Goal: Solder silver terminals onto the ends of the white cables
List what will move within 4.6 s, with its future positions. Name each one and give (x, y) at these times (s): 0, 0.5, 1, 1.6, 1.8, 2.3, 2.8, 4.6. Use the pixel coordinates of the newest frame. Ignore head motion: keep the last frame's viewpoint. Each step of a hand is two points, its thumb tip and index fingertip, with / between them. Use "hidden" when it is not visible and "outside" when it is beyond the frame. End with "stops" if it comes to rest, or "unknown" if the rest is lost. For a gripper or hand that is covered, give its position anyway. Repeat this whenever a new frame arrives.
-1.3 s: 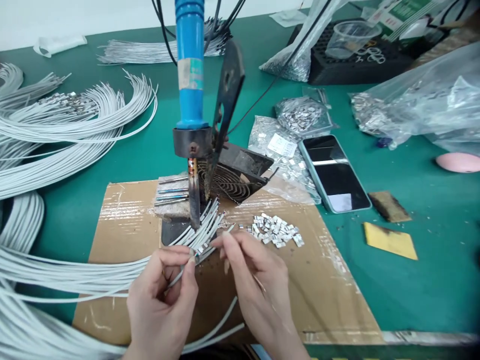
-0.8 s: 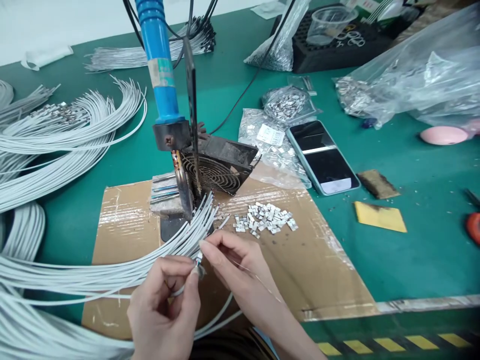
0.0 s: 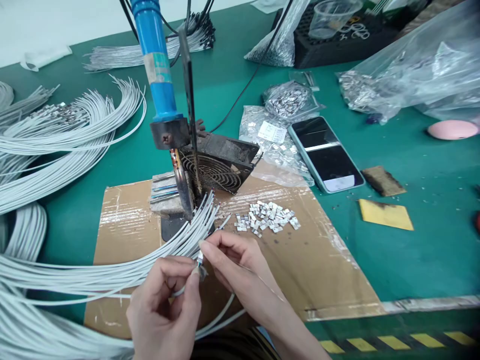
white cable with silver terminal: (182, 289) (183, 287) (205, 319) (194, 311) (194, 311) (194, 311) hidden hidden
white cable: hidden hidden hidden hidden (130, 299) (133, 326) (127, 329) outside
small silver terminal: hidden hidden hidden (257, 232) (250, 231) (256, 245) (213, 306) (202, 293)
thin solder wire: (261, 281) (261, 280) (324, 240) (328, 295) (309, 290) (331, 304) hidden hidden
red-handled scissors: (478, 224) (478, 224) (478, 224) (478, 224) (478, 224) (478, 224) (478, 224) outside
left hand: (195, 268)/(192, 277) (193, 268)/(191, 278) (189, 309)/(203, 312) (173, 287)/(178, 273) (174, 284)/(179, 276) (203, 336)/(206, 324) (207, 305)/(211, 327) (199, 302)/(208, 305)
right hand: (193, 245)/(209, 264) (191, 243)/(208, 265) (330, 213)/(294, 223) (259, 236)/(256, 237) (253, 235)/(251, 237) (254, 243)/(254, 245) (212, 302)/(202, 305) (474, 244)/(466, 245)

